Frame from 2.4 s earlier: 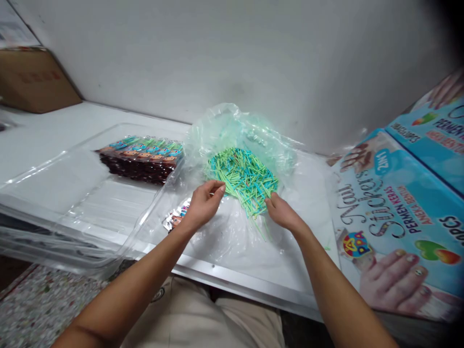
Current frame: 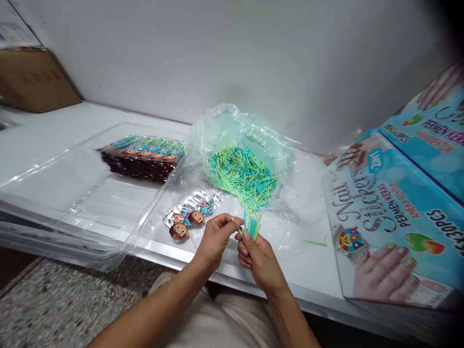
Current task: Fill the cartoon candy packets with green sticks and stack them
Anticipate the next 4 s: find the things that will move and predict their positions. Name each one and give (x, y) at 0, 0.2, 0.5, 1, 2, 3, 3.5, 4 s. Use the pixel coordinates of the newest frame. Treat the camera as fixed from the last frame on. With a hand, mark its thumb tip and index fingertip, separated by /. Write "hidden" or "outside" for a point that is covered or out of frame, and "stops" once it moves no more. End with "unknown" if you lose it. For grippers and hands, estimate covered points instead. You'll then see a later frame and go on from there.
bundle of green and blue sticks: (252, 227) (251, 230) (252, 232) (252, 235) (249, 237) (246, 235) (239, 233) (258, 239)
left hand: (244, 220)/(240, 226) (246, 223)/(243, 227) (242, 228)/(240, 224) (248, 230)/(244, 231) (249, 227)/(250, 227) (253, 234)/(250, 229) (254, 235)/(257, 237) (260, 198)/(259, 186)
right hand: (245, 231)/(237, 239) (243, 235)/(235, 244) (245, 237)/(237, 246) (245, 241)/(238, 250) (241, 243)/(237, 255) (242, 244)/(242, 259) (241, 243)/(242, 258) (254, 244)/(245, 255)

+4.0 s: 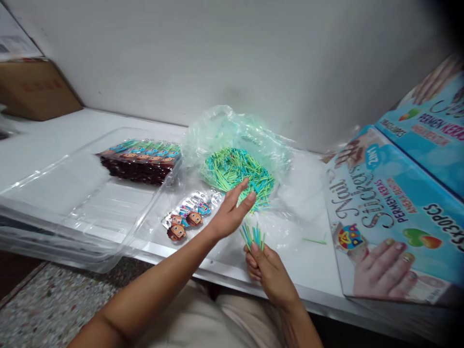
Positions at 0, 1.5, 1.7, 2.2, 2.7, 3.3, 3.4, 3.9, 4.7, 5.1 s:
bundle of green and blue sticks: (254, 238) (232, 205) (234, 209) (244, 220) (236, 227) hidden hidden hidden hidden hidden
cartoon candy packet: (202, 211) (206, 229) (211, 238) (221, 222) (218, 227) (217, 227) (217, 228) (216, 219) (119, 138) (122, 151)
left hand: (255, 197)/(254, 185) (223, 219)/(228, 214) (230, 224)/(234, 225) (234, 228)/(231, 231) (223, 225)/(225, 228) (239, 231)/(237, 238) (235, 219)/(235, 223) (219, 203)/(219, 195) (125, 133)/(124, 128) (138, 143)/(133, 131)
right hand: (250, 243)/(242, 254) (229, 211)/(234, 218) (237, 216)/(236, 220) (243, 227)/(252, 235) (241, 236)/(250, 242) (215, 229)/(215, 197) (228, 214)/(227, 190) (218, 227)/(220, 227) (222, 228)/(221, 221) (224, 226)/(221, 224)

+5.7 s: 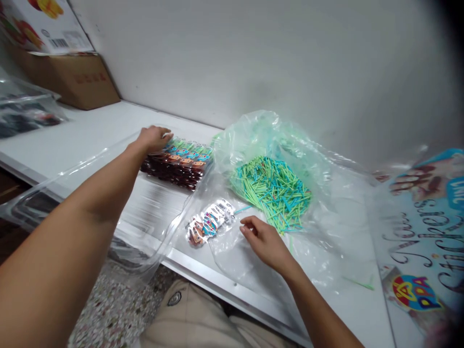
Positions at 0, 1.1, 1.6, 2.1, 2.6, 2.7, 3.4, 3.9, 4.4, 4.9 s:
cartoon candy packet: (209, 223) (245, 281) (252, 260) (240, 246) (243, 247) (248, 254) stops
bundle of green sticks: hidden hidden hidden (277, 223) (294, 231) (291, 234) (291, 240) (314, 251) (297, 256) (297, 261)
left hand: (174, 136)/(169, 134) (258, 251)/(255, 256) (253, 232)/(246, 235) (239, 224)/(241, 227) (251, 213)/(247, 205) (269, 209)/(268, 202) (278, 219)/(280, 226) (263, 223)/(275, 228) (294, 252)/(292, 259) (283, 253)/(284, 253)
right hand: (241, 226)/(240, 224) (297, 245)/(297, 254) (273, 219)/(278, 218) (277, 233)/(278, 234) (297, 243)/(297, 249) (293, 247)/(292, 251) (292, 249)/(295, 250) (307, 242)/(304, 243) (293, 259)/(280, 266) (288, 263)/(280, 271)

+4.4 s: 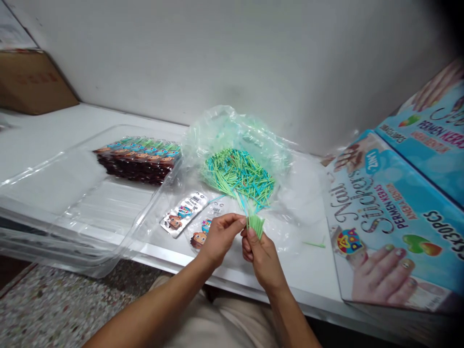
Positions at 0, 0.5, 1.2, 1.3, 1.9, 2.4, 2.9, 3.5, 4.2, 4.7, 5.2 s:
bundle of green sticks: (255, 226) (254, 230) (252, 232) (252, 232) (250, 234) (250, 236) (249, 236) (246, 234) (261, 232) (247, 245) (244, 220)
left hand: (249, 221)/(250, 228) (242, 224)/(243, 225) (246, 226)/(248, 222) (249, 225)/(249, 223) (241, 225)/(243, 223) (250, 229)/(248, 227) (251, 232)/(252, 233) (243, 236)/(251, 236) (250, 205)/(247, 212) (259, 199)/(268, 201) (227, 213)/(234, 213)
right hand: (251, 229)/(244, 238) (248, 232)/(244, 242) (245, 236)/(240, 246) (244, 236)/(241, 248) (244, 238)/(240, 249) (243, 240)/(243, 255) (243, 241)/(243, 258) (244, 237)/(241, 244) (262, 239)/(261, 243) (245, 246)/(242, 253) (238, 222)/(237, 231)

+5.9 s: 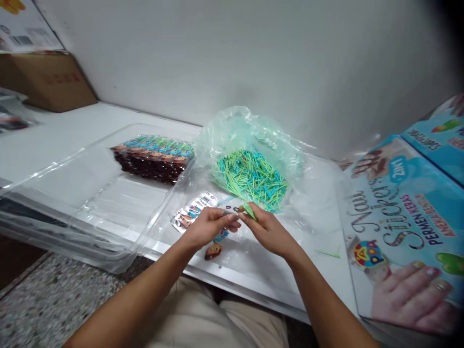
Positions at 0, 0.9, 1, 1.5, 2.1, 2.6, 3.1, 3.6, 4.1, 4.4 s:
cartoon candy packet: (220, 233) (231, 223) (232, 223) (231, 226) (232, 231) (240, 234) (231, 226) (232, 228) (233, 227) (235, 233)
bundle of green sticks: (249, 211) (256, 223) (254, 224) (249, 228) (252, 234) (246, 233) (257, 229) (256, 226) (257, 227) (259, 229)
left hand: (238, 216)/(240, 222) (243, 228)/(241, 233) (242, 227)/(242, 230) (240, 227)/(238, 230) (241, 234)/(241, 233) (239, 233)/(242, 235) (240, 227)/(235, 233) (241, 228)/(238, 231) (245, 230)/(245, 237) (253, 236)/(249, 245)
right hand: (242, 214)/(241, 218) (250, 231)/(241, 209) (248, 233)/(239, 211) (247, 238)/(240, 209) (262, 250)/(240, 247) (263, 241)/(247, 210) (260, 236)/(265, 244) (256, 238)/(244, 227) (256, 236)/(243, 216) (252, 236)/(240, 228)

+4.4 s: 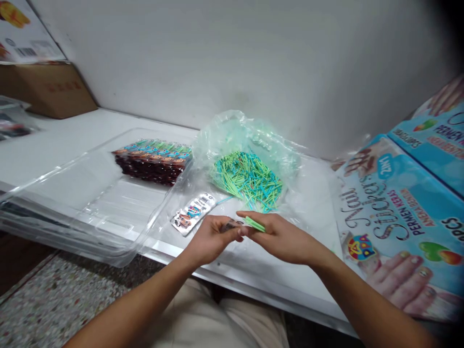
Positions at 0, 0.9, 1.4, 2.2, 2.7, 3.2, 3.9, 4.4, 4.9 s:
cartoon candy packet: (231, 228) (235, 230) (234, 233) (238, 234) (229, 244) (218, 257) (229, 239) (232, 232) (233, 228)
bundle of green sticks: (254, 224) (253, 233) (251, 236) (248, 236) (247, 229) hidden hidden hidden hidden
left hand: (248, 230)/(244, 240) (239, 230)/(243, 232) (237, 232)/(245, 233) (235, 235)/(243, 235) (246, 240)/(242, 248) (250, 232)/(249, 232) (249, 231)/(247, 234) (229, 204)/(237, 199) (237, 226)/(234, 213)
right hand: (247, 231)/(236, 225) (258, 247)/(239, 242) (260, 250)/(257, 252) (258, 242)/(250, 232) (231, 228)/(235, 207) (222, 220)/(217, 204) (245, 218)/(242, 228) (239, 230)/(237, 214) (239, 231)/(240, 228)

